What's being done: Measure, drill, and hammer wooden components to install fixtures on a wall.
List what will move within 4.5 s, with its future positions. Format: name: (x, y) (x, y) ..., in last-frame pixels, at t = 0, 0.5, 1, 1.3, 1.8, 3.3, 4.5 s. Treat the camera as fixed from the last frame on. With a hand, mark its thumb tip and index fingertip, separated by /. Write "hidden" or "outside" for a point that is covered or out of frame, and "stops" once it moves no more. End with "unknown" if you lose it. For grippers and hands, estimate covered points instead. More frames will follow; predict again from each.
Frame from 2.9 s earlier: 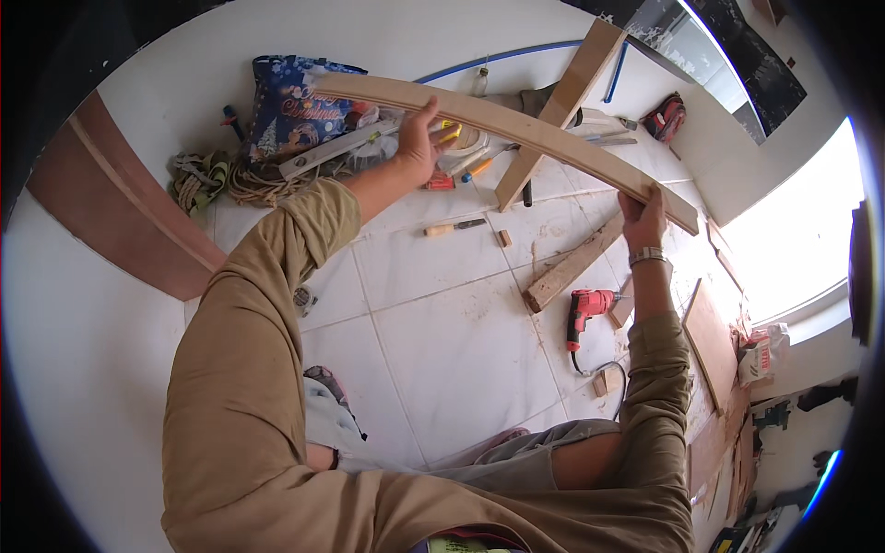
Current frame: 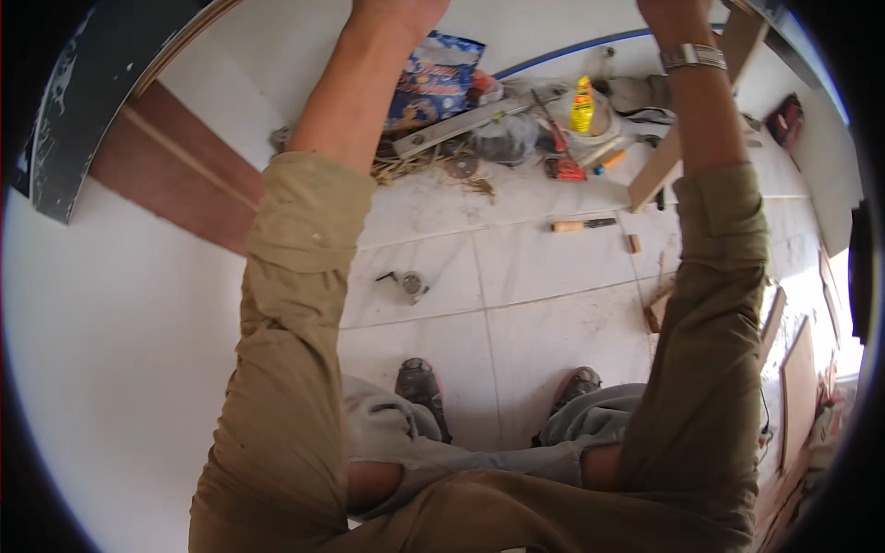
long plywood strip: (207, 17) outside outside outside hidden outside outside
red corded power drill: (740, 386) (740, 386) (740, 386) (801, 322) hidden (573, 91) (565, 78)
right hand: outside (718, 81)/(707, 79) (694, 333)/(712, 335) (672, 352)/(705, 349) (740, 338)/(762, 323) (635, 129)/(625, 98) (632, 127)/(617, 93)

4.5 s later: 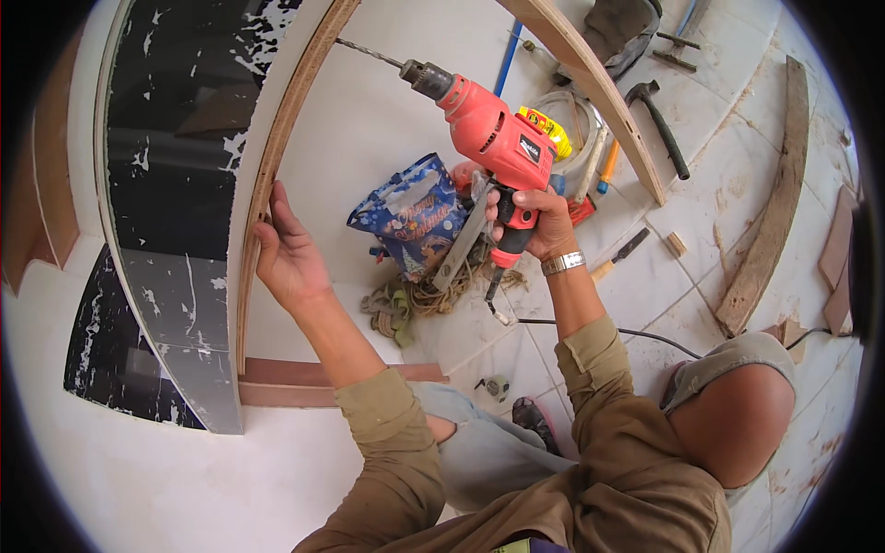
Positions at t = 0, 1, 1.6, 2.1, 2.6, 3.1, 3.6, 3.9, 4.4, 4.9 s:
long plywood strip: (283, 122) (283, 135) (285, 127) (284, 136) (276, 156) (267, 192) (254, 211) (254, 218) (250, 232) (250, 275)
red corded power drill: (498, 138) (490, 140) (493, 131) (498, 133) (498, 125) (535, 174) (452, 243) (428, 261) (406, 275) (409, 274)
left hand: (254, 224)/(254, 194) (257, 225)/(257, 191) (256, 225)/(255, 192) (249, 252)/(252, 205) (247, 274)/(253, 216) (243, 275)/(250, 222) (246, 266)/(252, 214) (247, 269)/(246, 226) (239, 286)/(257, 225) (247, 285)/(253, 234)
right hand: (521, 202)/(491, 172) (513, 203)/(481, 172) (518, 195)/(490, 167) (520, 194)/(492, 165) (526, 190)/(497, 163) (559, 230)/(532, 204) (479, 299)/(451, 276) (457, 311)/(430, 293) (442, 321)/(415, 307) (445, 319)/(415, 304)

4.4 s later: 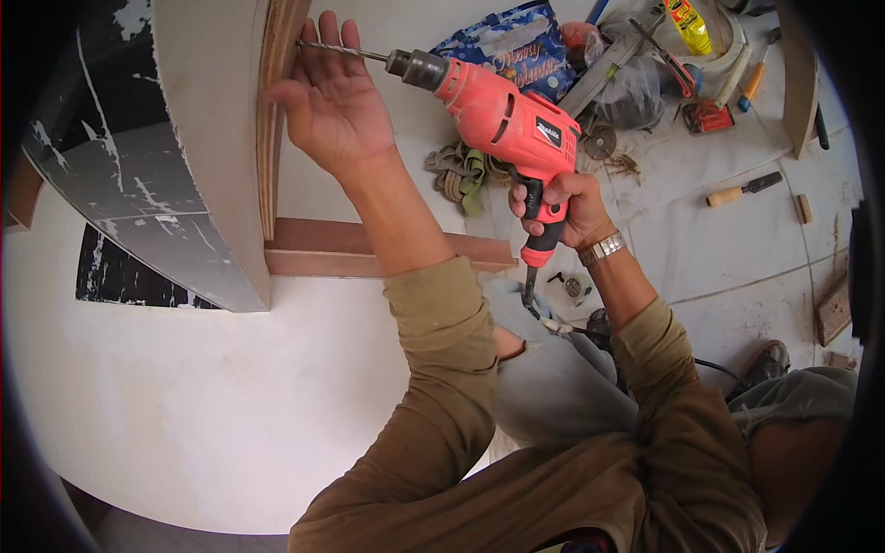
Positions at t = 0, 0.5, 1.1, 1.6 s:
long plywood strip: (281, 35) (274, 95) (260, 185) (288, 37)
left hand: (252, 109)/(295, 32) (262, 104)/(287, 40) (277, 78)/(292, 38) (266, 87)/(294, 35)
right hand: (554, 194)/(519, 168) (562, 192)/(522, 163) (557, 174)/(506, 142) (552, 178)/(514, 152)

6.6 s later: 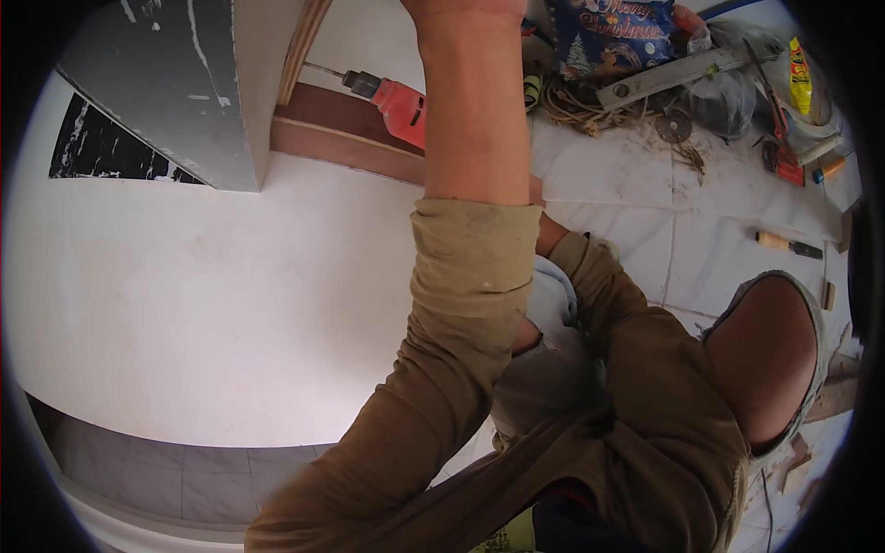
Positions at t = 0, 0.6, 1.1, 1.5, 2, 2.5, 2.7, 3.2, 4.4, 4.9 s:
long plywood strip: (307, 28) (349, 29) (387, 22) (363, 39) outside (742, 65) (723, 79) (649, 124) stops
red corded power drill: (408, 113) (411, 104) (426, 108) (418, 103) (562, 151) (634, 173) (645, 187) (640, 149) (523, 119) (462, 140)
right hand: (475, 14)/(415, 8) (469, 151)/(450, 151) (476, 155)/(450, 157) (473, 145)/(445, 145) (573, 188)/(549, 176) (631, 203)/(613, 184) (634, 213)/(618, 195) (639, 194)/(625, 172) (537, 160)/(519, 150) (480, 171)/(458, 169)

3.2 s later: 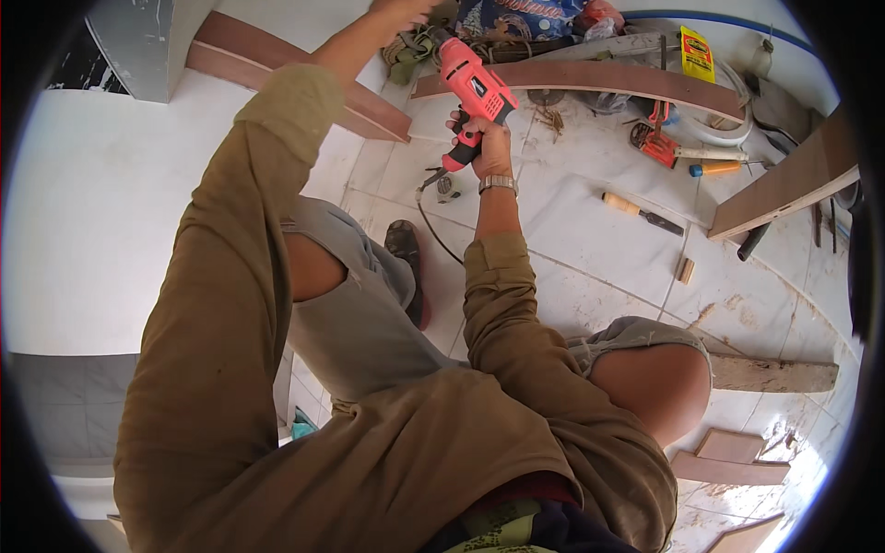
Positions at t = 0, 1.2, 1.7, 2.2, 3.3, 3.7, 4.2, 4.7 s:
red corded power drill: (478, 88) (371, 52) (314, 65) (311, 58) (315, 56) stops
left hand: (432, 1)/outside (362, 8)/(360, 1) (301, 23)/(292, 18) (297, 17)/(286, 11) (304, 30)/(302, 21) stops
right hand: (467, 126)/(461, 107) (376, 87)/(365, 78) (323, 92)/(307, 90) (323, 85)/(308, 83) (335, 82)/(317, 79) stops

